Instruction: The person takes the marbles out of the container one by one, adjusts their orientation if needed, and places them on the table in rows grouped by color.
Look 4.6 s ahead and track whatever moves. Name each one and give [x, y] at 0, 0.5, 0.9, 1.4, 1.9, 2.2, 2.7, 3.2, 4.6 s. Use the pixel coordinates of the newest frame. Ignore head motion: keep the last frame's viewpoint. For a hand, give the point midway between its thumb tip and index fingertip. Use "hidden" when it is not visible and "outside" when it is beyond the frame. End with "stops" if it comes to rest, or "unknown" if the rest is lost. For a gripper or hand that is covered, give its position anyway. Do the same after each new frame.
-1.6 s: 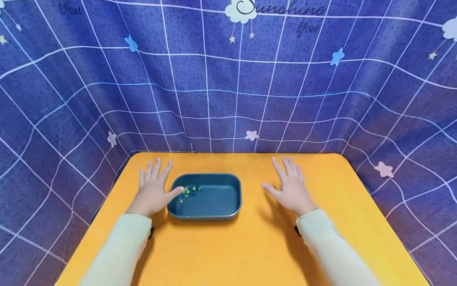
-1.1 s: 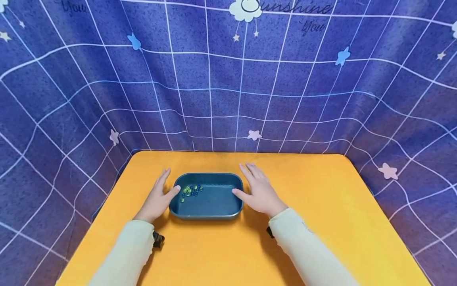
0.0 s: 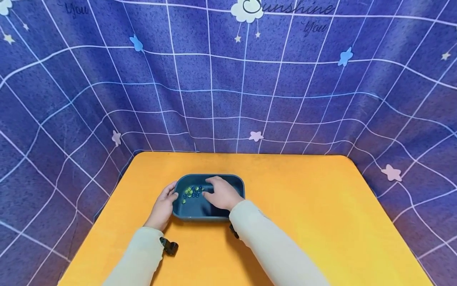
blue glass marble: [204, 190] [204, 190] [204, 190] [204, 190] [202, 190] [204, 192] [201, 195] [203, 192] [245, 186]
right hand: [199, 186] [200, 188] [197, 189] [196, 191] [197, 193] [200, 194] [197, 196] [198, 193] [240, 184]

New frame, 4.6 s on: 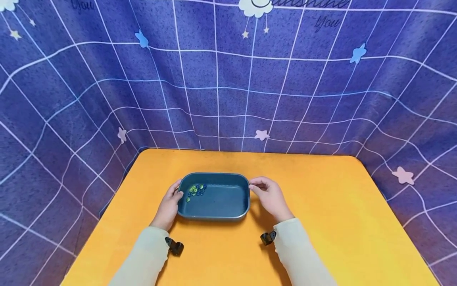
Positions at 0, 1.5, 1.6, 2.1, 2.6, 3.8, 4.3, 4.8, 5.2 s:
blue glass marble: [250, 186] [254, 195] [254, 195] [253, 195] [254, 196] hidden [254, 196] stops
right hand: [245, 184] [249, 195] [249, 195] [249, 196] [249, 195] [215, 178] [195, 180] [189, 184] [184, 197]

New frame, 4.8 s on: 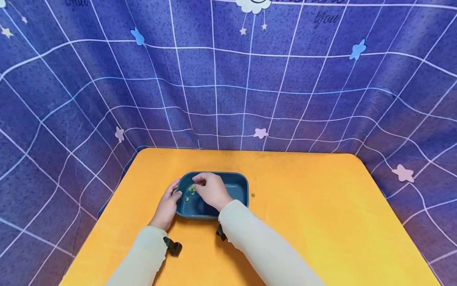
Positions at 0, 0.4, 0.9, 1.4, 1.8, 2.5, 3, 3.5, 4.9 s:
green glass marble: [186, 199] [186, 199] [186, 199] [186, 199] [187, 199] [187, 200] [184, 204] [186, 206] [211, 197]
right hand: [187, 184] [182, 197] [183, 199] [183, 198] [182, 200] [182, 202] [178, 207] [180, 205] [205, 197]

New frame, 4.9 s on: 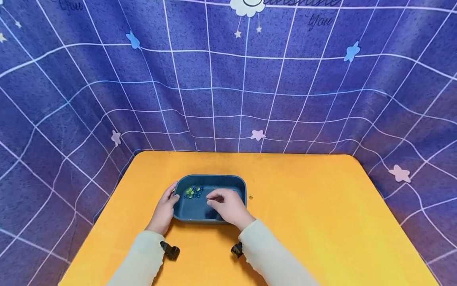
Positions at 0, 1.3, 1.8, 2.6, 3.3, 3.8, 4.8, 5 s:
green glass marble: [208, 199] [260, 190] [259, 195] [260, 197] [258, 196] [258, 197] hidden hidden
right hand: [202, 200] [256, 190] [255, 195] [254, 197] [252, 197] [253, 197] [235, 184] [220, 184]

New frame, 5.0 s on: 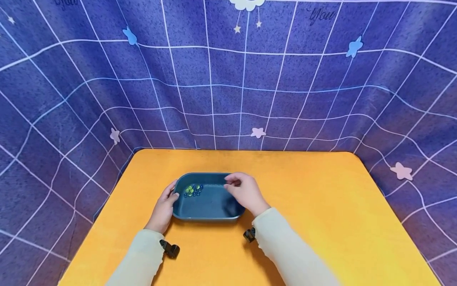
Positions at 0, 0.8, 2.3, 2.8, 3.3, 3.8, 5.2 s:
blue glass marble: [190, 195] [190, 195] [190, 195] [190, 196] [189, 198] [190, 200] [236, 184]
right hand: [220, 183] [185, 190] [183, 196] [184, 197] [185, 201] [185, 200] [231, 184]

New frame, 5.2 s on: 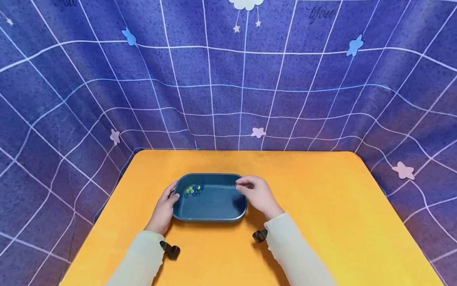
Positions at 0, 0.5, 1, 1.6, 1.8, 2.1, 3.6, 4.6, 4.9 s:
blue glass marble: [236, 184] [263, 183] [274, 188] [269, 192] [268, 195] [268, 195] [268, 195] hidden hidden
right hand: [232, 185] [258, 183] [269, 188] [263, 193] [263, 195] [263, 195] [263, 196] [254, 188] [239, 183]

